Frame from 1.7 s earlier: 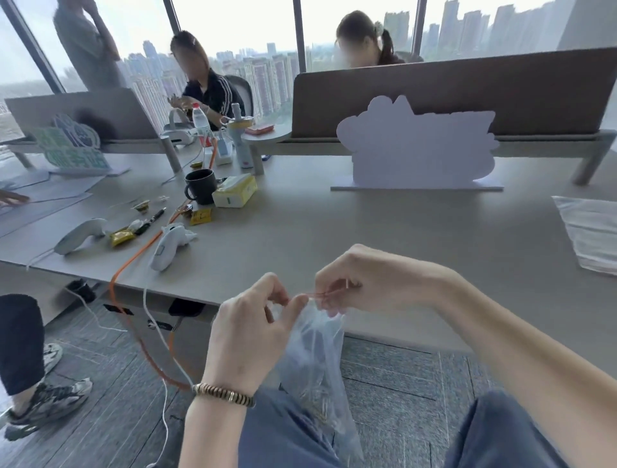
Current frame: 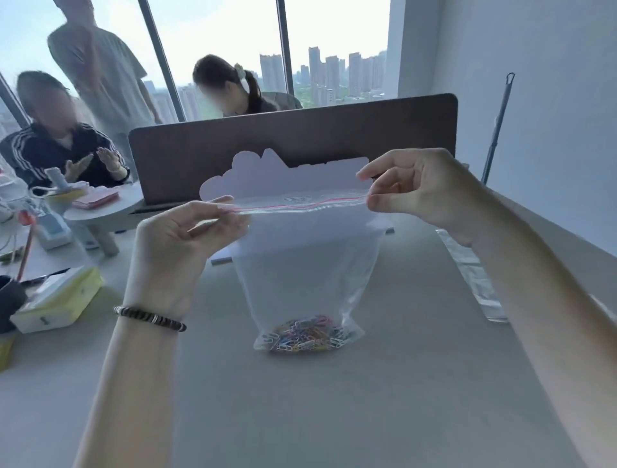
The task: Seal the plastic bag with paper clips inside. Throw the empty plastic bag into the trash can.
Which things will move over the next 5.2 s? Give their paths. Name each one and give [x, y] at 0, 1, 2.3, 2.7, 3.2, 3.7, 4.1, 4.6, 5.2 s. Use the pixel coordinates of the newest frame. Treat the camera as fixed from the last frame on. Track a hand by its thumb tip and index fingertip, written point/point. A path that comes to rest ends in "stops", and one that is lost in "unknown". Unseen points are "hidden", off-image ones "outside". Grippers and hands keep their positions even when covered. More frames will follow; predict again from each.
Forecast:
clear zip bag with paper clips: [305, 270] [319, 272] [321, 274] [322, 275] [322, 275] [320, 274] [319, 271] [328, 307] [328, 307]
empty clear zip bag: [479, 280] [479, 280] [479, 280] [479, 280] [479, 280] [479, 280] [479, 280] [479, 280] [521, 277]
left hand: [241, 218]/[235, 209] [277, 205]/[271, 205] [310, 217]/[306, 212] [311, 214]/[310, 216] [320, 216]/[319, 215] [307, 218]/[307, 211] [278, 217]/[291, 193] [453, 222]/[464, 207] [492, 260]/[475, 257]
right hand: [365, 205]/[359, 182] [360, 192]/[363, 194] [353, 204]/[349, 185] [339, 210]/[341, 213] [321, 210]/[326, 216] [347, 210]/[347, 208] [374, 204]/[366, 186] [458, 203]/[449, 196] [550, 258]/[559, 250]

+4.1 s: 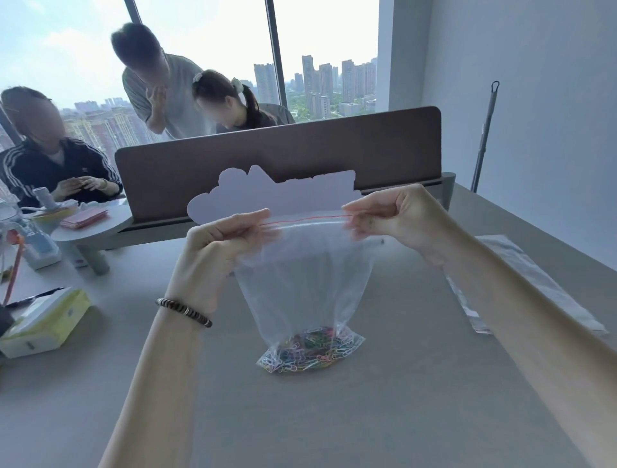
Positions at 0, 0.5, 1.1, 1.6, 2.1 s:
clear zip bag with paper clips: [306, 288] [316, 324] [316, 324] [316, 324] hidden
empty clear zip bag: [525, 278] [525, 278] [528, 278] [604, 320] outside
left hand: [258, 241]/[270, 216] [431, 242]/[441, 227] [479, 271]/[463, 268] [520, 285]/[522, 280] outside
right hand: [353, 224]/[345, 207] [439, 220]/[430, 212] [536, 267]/[545, 258] outside outside

